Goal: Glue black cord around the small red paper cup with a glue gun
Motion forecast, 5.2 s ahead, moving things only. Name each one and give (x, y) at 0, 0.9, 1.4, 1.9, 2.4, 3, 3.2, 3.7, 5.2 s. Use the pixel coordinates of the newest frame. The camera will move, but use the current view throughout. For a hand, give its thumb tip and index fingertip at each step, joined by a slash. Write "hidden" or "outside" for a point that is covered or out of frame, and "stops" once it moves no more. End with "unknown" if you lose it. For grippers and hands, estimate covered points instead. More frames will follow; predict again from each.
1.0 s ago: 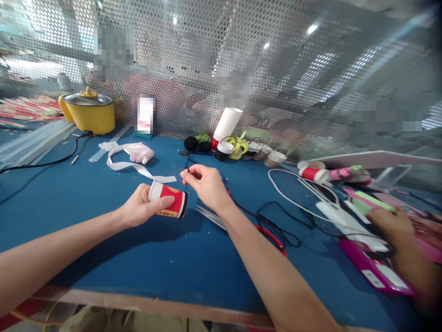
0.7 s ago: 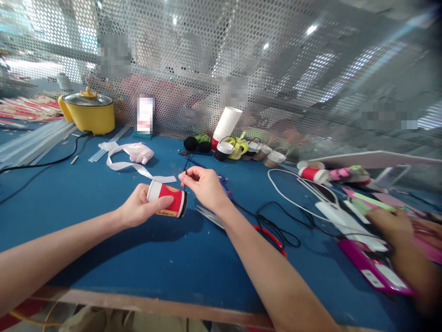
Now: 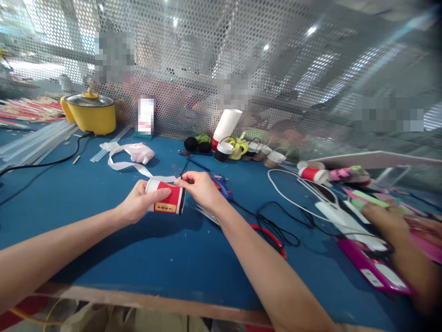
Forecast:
small red paper cup: (166, 197) (173, 194) (177, 196) (171, 197) (169, 191) stops
blue glue gun: (222, 186) (222, 186) (222, 186) (222, 186) (215, 168) (208, 199) (207, 200) (204, 204) (205, 196)
left hand: (173, 190)/(173, 195) (177, 189)/(181, 192) (186, 188)/(182, 193) (181, 189)/(175, 194) (178, 186)/(172, 192) (172, 187)/(163, 193) stops
right hand: (173, 180)/(179, 187) (188, 189)/(192, 197) (195, 180)/(178, 185) (211, 172)/(211, 178) (219, 182)/(221, 173) (203, 208)/(207, 215) (203, 209)/(209, 217) (204, 212)/(209, 219) (203, 205)/(208, 213)

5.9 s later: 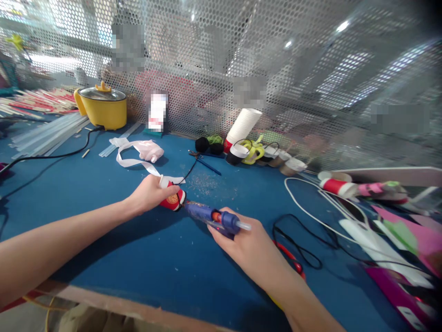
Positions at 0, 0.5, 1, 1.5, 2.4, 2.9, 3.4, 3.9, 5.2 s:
black cord: (183, 181) (183, 176) (183, 175) (183, 176) (183, 175) (183, 175) (184, 174) (186, 176) (187, 171)
blue glue gun: (215, 219) (228, 209) (231, 204) (231, 204) (221, 216) (222, 217) (233, 205) (230, 200) (242, 196)
left hand: (180, 188)/(168, 194) (181, 187)/(174, 196) (181, 189)/(173, 198) (182, 190)/(172, 199) (181, 181)/(172, 190) (181, 181)/(172, 191) (182, 189)/(174, 197) (183, 193)/(177, 203) (181, 195)/(170, 202)
right hand: (214, 222)/(217, 231) (220, 214)/(224, 223) (220, 212)/(226, 224) (223, 210)/(219, 215) (216, 221)/(219, 229) (216, 220)/(221, 228) (225, 210)/(219, 215) (223, 208)/(219, 211) (177, 174)/(178, 176)

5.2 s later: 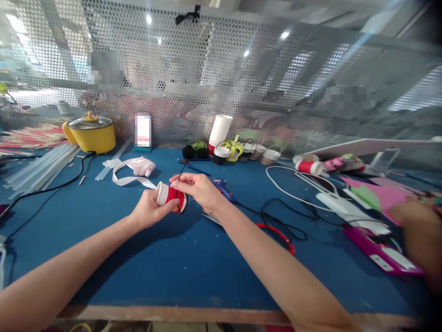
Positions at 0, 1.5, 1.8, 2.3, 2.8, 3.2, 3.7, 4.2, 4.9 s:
black cord: (179, 179) (190, 189) (190, 189) (189, 185) (187, 183) (185, 182) (183, 185) stops
left hand: (178, 201)/(169, 209) (182, 202)/(176, 204) (180, 202)/(175, 206) (181, 202)/(177, 204) (180, 202)/(176, 205) (172, 184)/(171, 190) (171, 185)/(169, 189) (175, 190)/(176, 191) (172, 177)/(178, 193)
right hand: (171, 183)/(172, 185) (187, 175)/(191, 184) (186, 176)/(190, 187) (184, 180)/(188, 190) (182, 184)/(188, 193) (189, 177)/(192, 184) (180, 190)/(181, 194) (184, 183)/(185, 189) (187, 201)/(189, 205)

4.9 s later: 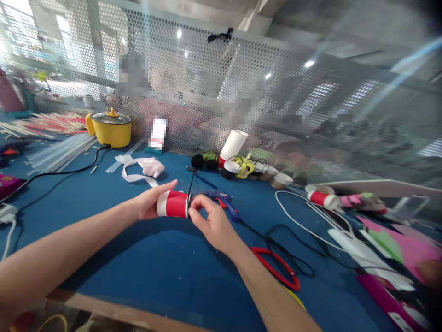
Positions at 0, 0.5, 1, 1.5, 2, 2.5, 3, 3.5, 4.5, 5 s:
small red paper cup: (175, 205) (178, 210) (179, 217) (179, 208) (173, 201) (169, 204) stops
black cord: (189, 193) (184, 192) (180, 192) (190, 191) (190, 189) (183, 195) stops
blue glue gun: (222, 200) (222, 200) (222, 200) (222, 200) (219, 199) (219, 203) (210, 214) (208, 217) (206, 220) (206, 220)
left hand: (180, 181)/(184, 199) (189, 208)/(184, 209) (190, 211)/(179, 218) (186, 200)/(181, 207) (181, 192)/(174, 200) (176, 193)/(166, 198) stops
right hand: (192, 209)/(194, 213) (194, 189)/(182, 192) (189, 172)/(179, 177) (218, 164)/(215, 175) (223, 204)/(225, 206) (208, 212)/(208, 214) (205, 222)/(208, 230) (204, 224)/(211, 232) stops

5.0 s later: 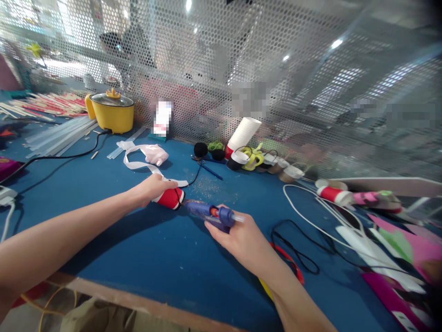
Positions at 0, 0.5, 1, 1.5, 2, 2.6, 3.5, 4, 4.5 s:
small red paper cup: (171, 196) (170, 197) (171, 197) (172, 197) (172, 197) (173, 194) (176, 191) stops
blue glue gun: (213, 214) (215, 207) (217, 208) (216, 206) (216, 210) (219, 205) (222, 202) (222, 198) (223, 197)
right hand: (208, 220)/(214, 227) (209, 215)/(212, 223) (211, 214)/(211, 221) (210, 215)/(214, 224) (211, 216)/(213, 224) (213, 213)/(216, 222) (215, 209)/(219, 220) (214, 206)/(221, 218) (216, 205)/(221, 218)

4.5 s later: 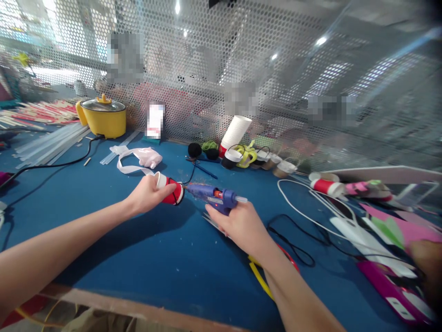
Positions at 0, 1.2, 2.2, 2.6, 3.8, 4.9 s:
small red paper cup: (170, 190) (168, 187) (169, 188) (172, 183) (178, 198) (173, 199)
blue glue gun: (215, 196) (211, 205) (217, 197) (229, 178) (230, 194) (230, 194)
left hand: (176, 185)/(161, 196) (172, 179)/(165, 188) (174, 181)/(165, 193) (177, 176)/(164, 187) (183, 204)/(177, 213) (183, 194)/(174, 199)
right hand: (209, 205)/(215, 217) (206, 212)/(209, 220) (208, 205)/(217, 218) (216, 190)/(223, 196) (177, 184)/(178, 185) (199, 170)/(199, 177)

